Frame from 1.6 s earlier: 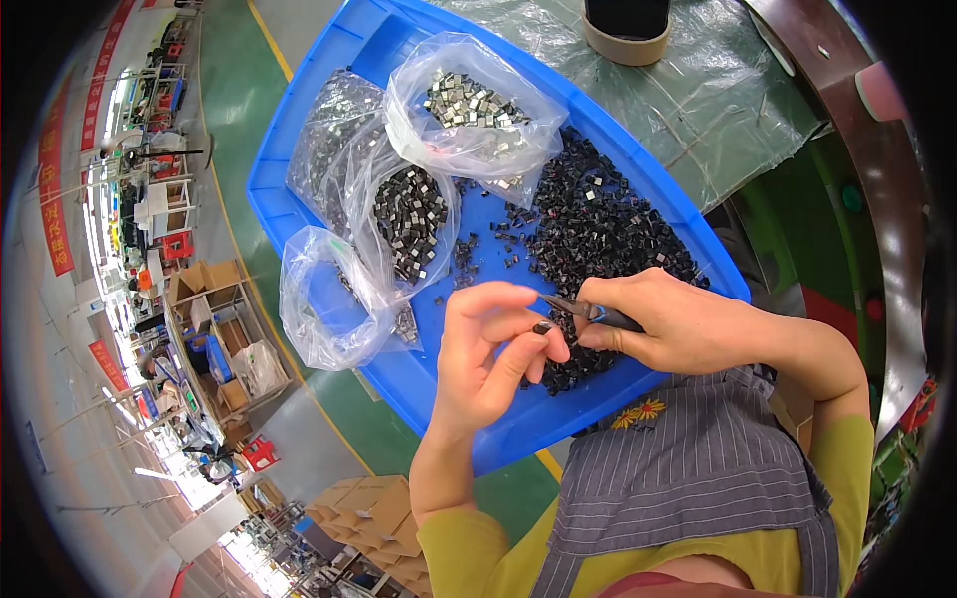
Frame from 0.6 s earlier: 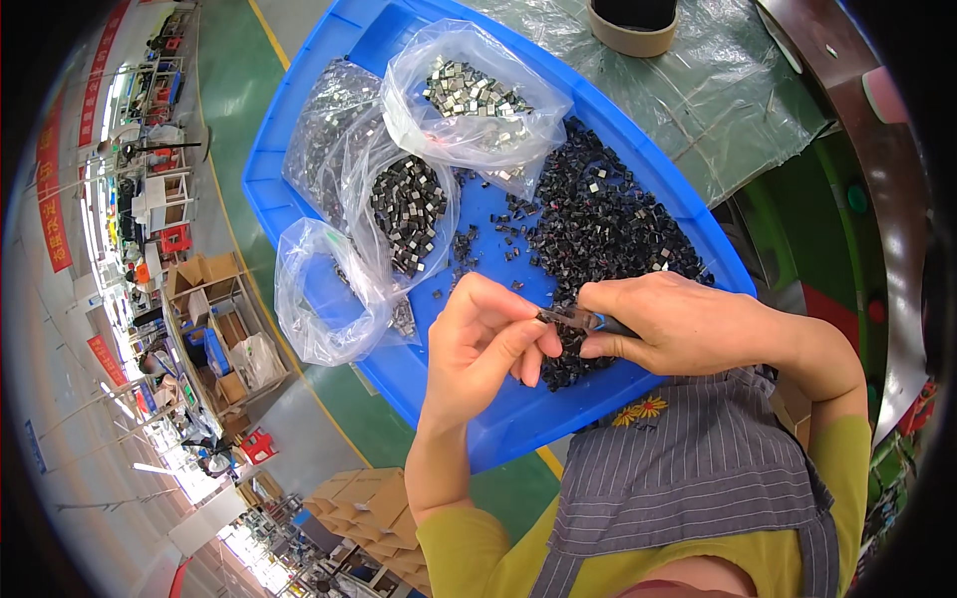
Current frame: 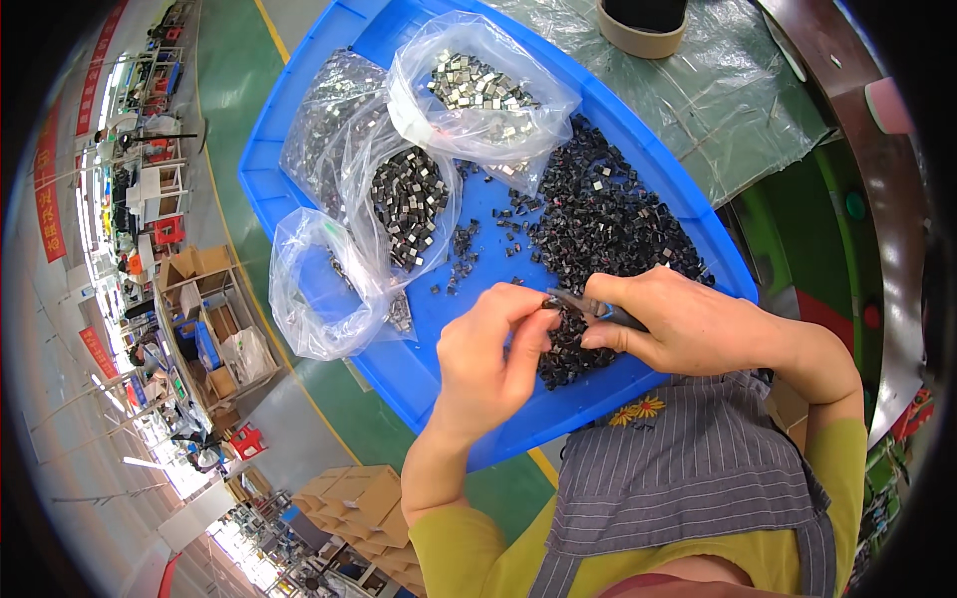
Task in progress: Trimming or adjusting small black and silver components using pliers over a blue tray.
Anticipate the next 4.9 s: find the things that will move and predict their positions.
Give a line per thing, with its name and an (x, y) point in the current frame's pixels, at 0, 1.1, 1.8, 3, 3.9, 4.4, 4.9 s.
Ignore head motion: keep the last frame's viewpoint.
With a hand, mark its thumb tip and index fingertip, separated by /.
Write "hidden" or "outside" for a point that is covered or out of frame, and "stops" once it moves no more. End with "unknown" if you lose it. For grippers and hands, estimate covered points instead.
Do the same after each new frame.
cutting pliers with black and blue handles: (607, 311) (605, 312) (597, 300) (596, 295) (597, 312) (608, 315) (602, 306)
small black and silver component: (552, 305) (560, 307) (537, 298) (537, 303) (536, 311) (574, 297) (544, 305)
left hand: (543, 308)/(541, 300) (552, 313)/(545, 311) (511, 283)/(545, 266) (528, 294)/(532, 286) (515, 289)/(530, 273) (545, 305)/(561, 285) (535, 316)/(543, 268)
right hand: (589, 345)/(603, 316) (592, 343)/(608, 317) (587, 321)/(603, 290) (615, 282)/(602, 262) (591, 331)/(601, 301) (587, 347)/(589, 324) (590, 333)/(590, 306)

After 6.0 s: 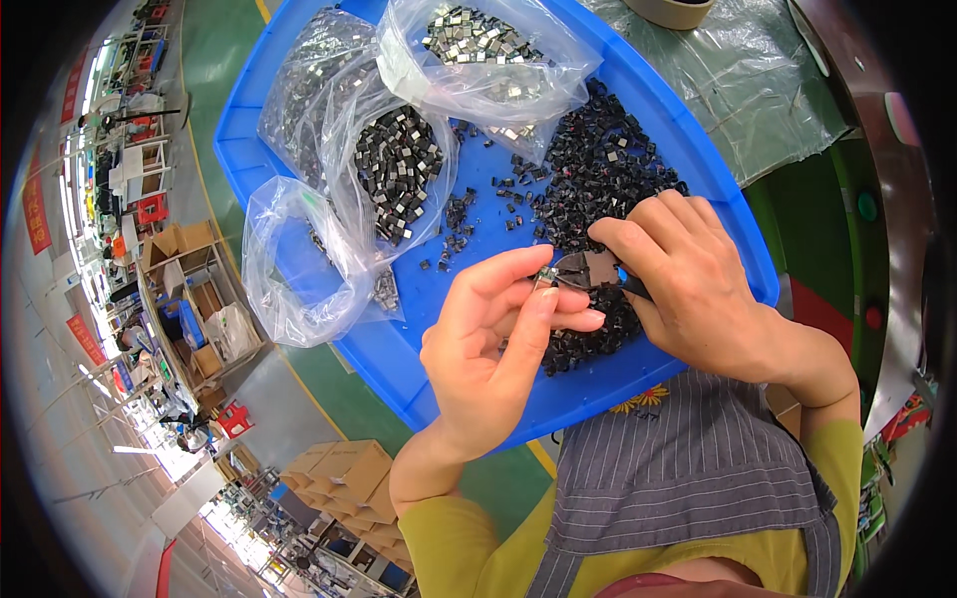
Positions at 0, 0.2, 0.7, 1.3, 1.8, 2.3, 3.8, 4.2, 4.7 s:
cutting pliers with black and blue handles: (619, 274) (618, 273) (616, 281) (612, 281) (613, 291) (613, 279) (613, 279) (614, 280) (622, 305)
left hand: (538, 293)/(534, 246) (547, 297)/(538, 249) (543, 302)/(541, 257) (538, 300)/(539, 258) (543, 300)/(544, 260) (543, 299)/(540, 255) (543, 295)/(545, 252) (547, 296)/(548, 256) (540, 305)/(559, 261)
right hand: (633, 283)/(605, 235) (636, 274)/(608, 226) (629, 270)/(627, 259) (624, 271)/(625, 259) (618, 304)/(623, 280) (622, 274)/(623, 256) (625, 271)/(625, 257) (627, 275)/(628, 267) (607, 333)/(613, 310)

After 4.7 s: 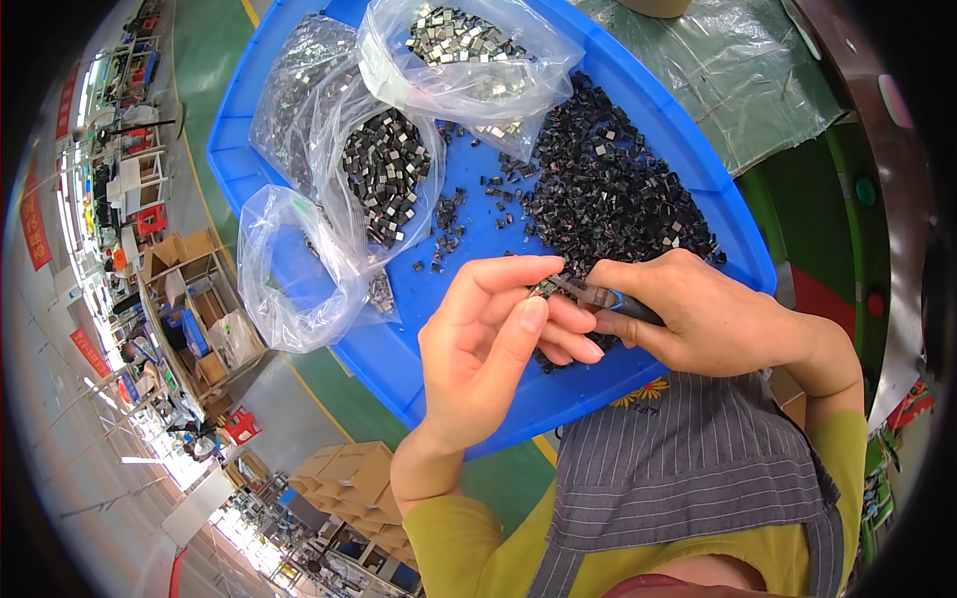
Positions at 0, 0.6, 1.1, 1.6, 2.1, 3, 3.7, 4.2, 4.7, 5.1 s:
cutting pliers with black and blue handles: (615, 300) (609, 277) (612, 277) (607, 274) (617, 281) (613, 310) (616, 306) (615, 297) (616, 287) (637, 264)
left hand: (529, 303)/(548, 258) (497, 283)/(522, 249) (501, 287)/(526, 259) (499, 281)/(524, 253) (519, 307)/(518, 269) (534, 301)/(529, 239) (539, 302)/(531, 237) (549, 297)/(548, 285) (535, 292)/(538, 269) (553, 297)/(539, 289)
right hand: (600, 328)/(606, 306) (617, 280)/(591, 237) (620, 268)/(595, 239) (614, 258)/(590, 220) (598, 307)/(588, 278) (605, 350)/(582, 317) (603, 346)/(589, 314) (598, 333)/(602, 307) (605, 316)/(603, 286) (609, 295)/(608, 267)

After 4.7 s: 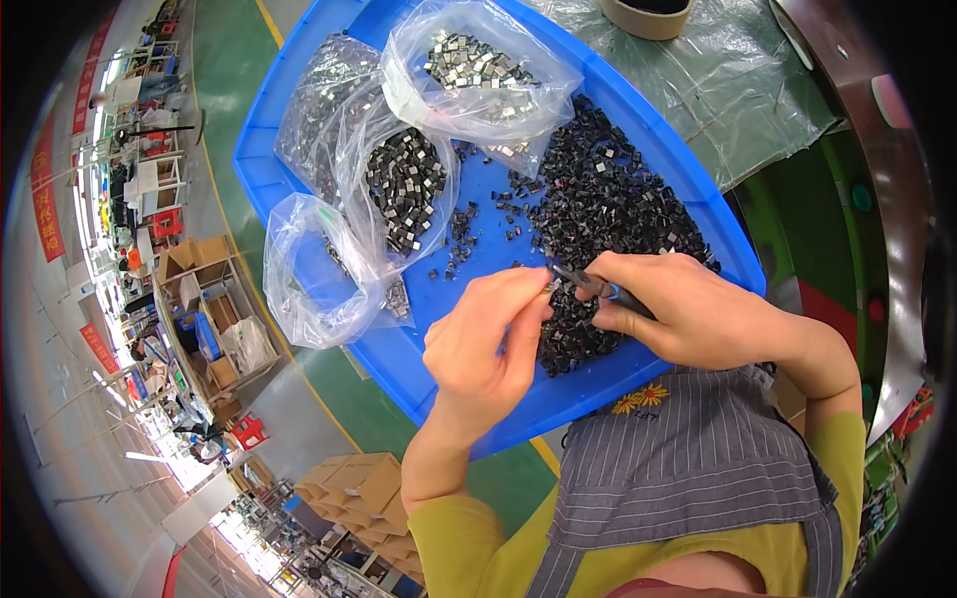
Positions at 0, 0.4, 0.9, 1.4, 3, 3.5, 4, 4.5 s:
cutting pliers with black and blue handles: (612, 292) (630, 270) (632, 265) (619, 279) (617, 277) (617, 274) (614, 271) (628, 268)
small black and silver component: (552, 284) (558, 289) (516, 230) hidden hidden hidden hidden hidden
small black and silver component: hidden hidden hidden hidden (557, 275) (567, 273) (562, 269) (577, 264)
left hand: (537, 295)/(539, 273) (554, 300)/(539, 291) (510, 245)/(501, 234) (403, 206)/(399, 197) (552, 289)/(537, 260) (568, 289)/(554, 253) (562, 282)/(547, 248) (577, 279)/(588, 238)
right hand: (601, 318)/(600, 292) (605, 298)/(604, 272) (606, 284)/(607, 250) (607, 297)/(602, 264) (600, 293)/(586, 256) (604, 293)/(588, 252) (599, 291)/(589, 260) (614, 285)/(608, 264)

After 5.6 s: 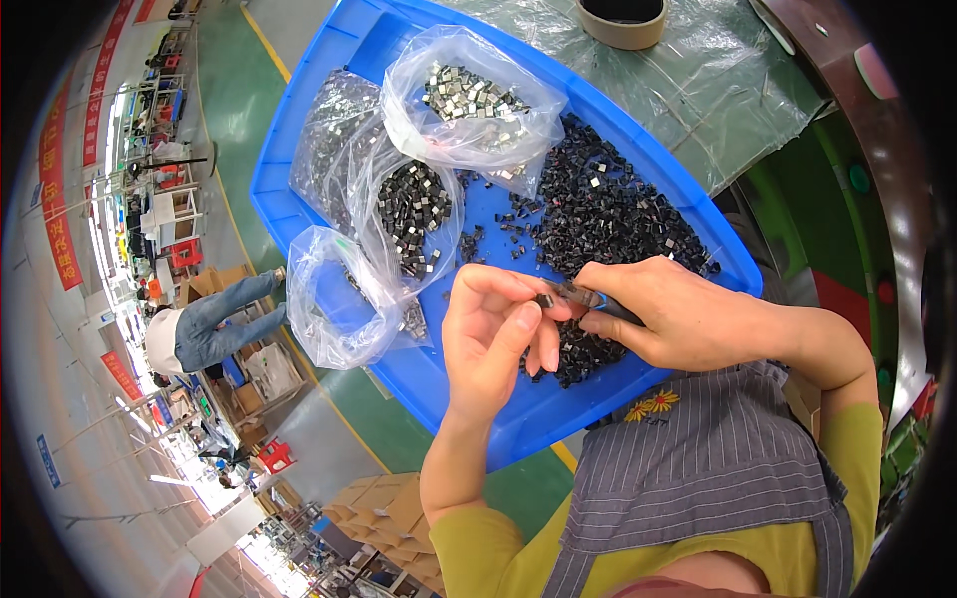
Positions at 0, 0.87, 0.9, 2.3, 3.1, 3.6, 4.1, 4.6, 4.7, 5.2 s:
cutting pliers with black and blue handles: (600, 300) (600, 307) (600, 306) (607, 309) (609, 320) (610, 320) (608, 320) (602, 321) (601, 318) (601, 312)
left hand: (527, 305)/(519, 286) (534, 297)/(529, 290) (534, 298)/(530, 289) (537, 321)/(546, 273) (533, 320)/(545, 275) (535, 321)/(541, 276) (546, 314)/(539, 264) (544, 309)/(541, 258) (542, 304)/(537, 256) (544, 306)/(538, 298)
right hand: (589, 327)/(588, 304) (590, 336)/(599, 310) (590, 335)/(599, 309) (592, 332)/(587, 310) (597, 353)/(596, 348) (597, 353)/(596, 346) (596, 358)/(594, 341) (591, 361)/(585, 327) (586, 355)/(586, 321) (586, 348)/(589, 317)

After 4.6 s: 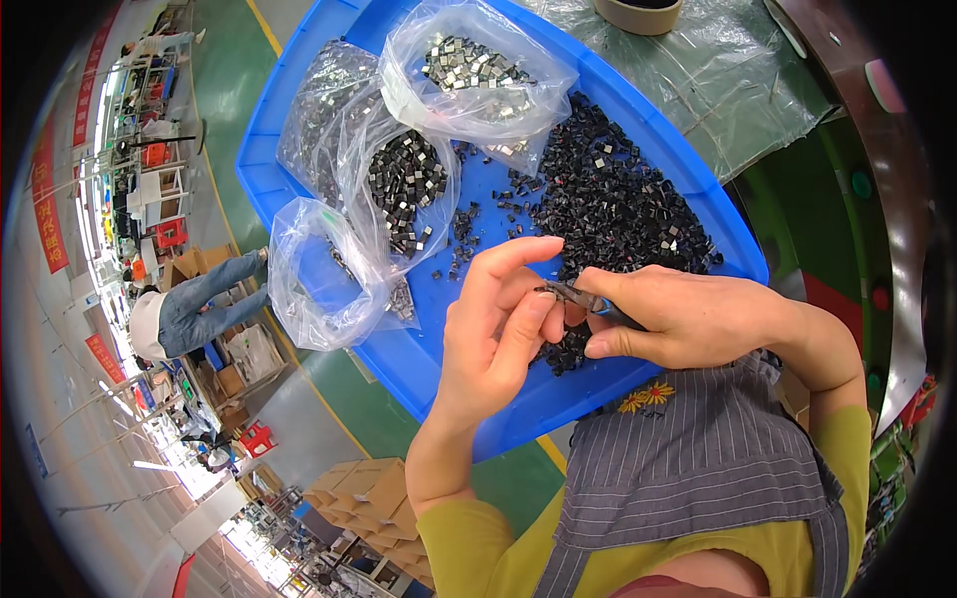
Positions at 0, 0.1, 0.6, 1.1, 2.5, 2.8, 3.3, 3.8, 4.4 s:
cutting pliers with black and blue handles: (604, 306) (603, 304) (604, 297) (607, 289) (655, 266) (651, 265) (622, 244) (630, 256) (632, 256)
small black and silver component: hidden hidden hidden hidden hidden hidden (553, 249) (577, 256) (580, 254)
left hand: (546, 291)/(545, 237) (545, 286)/(540, 234) (545, 288)/(538, 279) (561, 283)/(544, 269) (337, 250)/(322, 233) (425, 242)/(422, 232) (546, 268)/(533, 243) (575, 265)/(548, 217) (578, 267)/(552, 214)
right hand: (592, 349)/(585, 312) (587, 342)/(586, 307) (588, 335)/(590, 302) (589, 321)/(583, 290) (646, 286)/(634, 242) (642, 285)/(629, 241) (626, 265)/(603, 225) (618, 276)/(594, 230) (617, 279)/(593, 231)

